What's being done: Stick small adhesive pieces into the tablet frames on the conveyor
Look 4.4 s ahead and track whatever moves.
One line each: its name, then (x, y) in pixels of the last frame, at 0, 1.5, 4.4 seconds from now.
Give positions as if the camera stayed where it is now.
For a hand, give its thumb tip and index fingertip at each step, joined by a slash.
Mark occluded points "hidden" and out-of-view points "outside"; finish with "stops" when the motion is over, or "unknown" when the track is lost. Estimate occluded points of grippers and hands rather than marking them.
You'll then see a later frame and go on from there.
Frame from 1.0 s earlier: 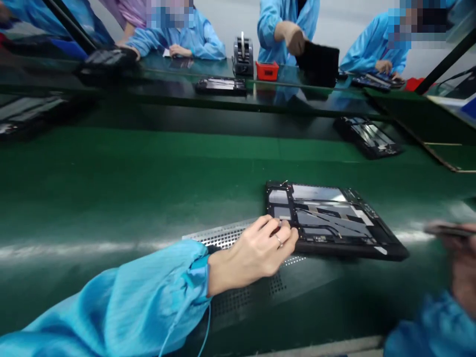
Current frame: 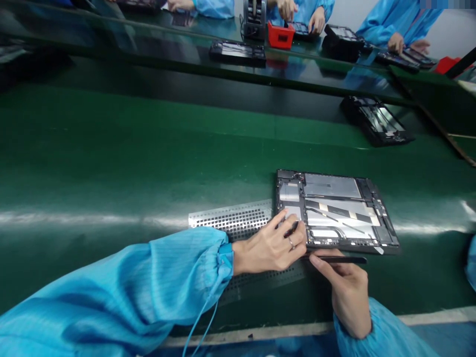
black tweezers: (335, 259) (451, 233) (326, 223)
open black tablet frame: (335, 210) (345, 209) (313, 98)
left hand: (297, 243)/(301, 240) (308, 234)/(311, 211) (252, 220)/(253, 210)
right hand: (311, 259)/(311, 260) (390, 226)/(410, 225) (312, 226)/(315, 225)

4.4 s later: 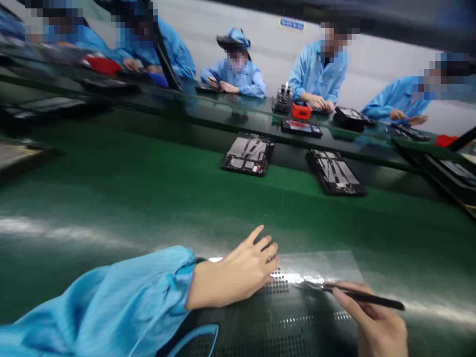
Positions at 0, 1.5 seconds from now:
black tweezers: (353, 295) (336, 278)
left hand: (274, 276)/(275, 263) (264, 293)/(285, 290)
right hand: (338, 297)/(340, 294) (325, 276)/(324, 278)

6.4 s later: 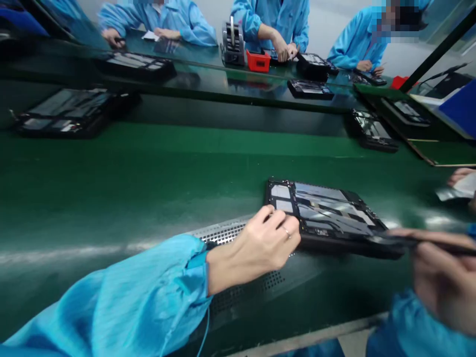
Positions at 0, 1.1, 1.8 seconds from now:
black tweezers: hidden (356, 273) (405, 255)
open black tablet frame: (329, 215) (323, 224) (326, 225)
left hand: (291, 233)/(292, 231) (287, 253)/(292, 248) (287, 251)/(294, 232)

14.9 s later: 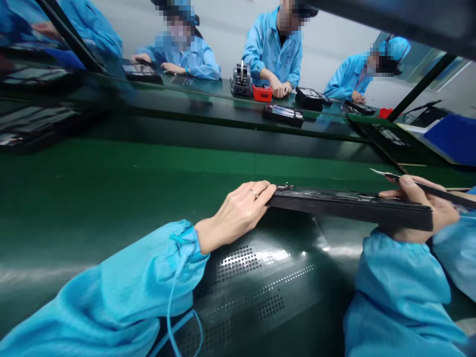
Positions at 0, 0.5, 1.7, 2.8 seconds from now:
black tweezers: (424, 188) hidden (330, 280) (391, 252)
open black tablet frame: (348, 205) (323, 235) (319, 238) (331, 227)
left hand: (267, 201)/(276, 190) (299, 263)/(298, 266) (290, 268)/(292, 272) (292, 245)/(296, 239)

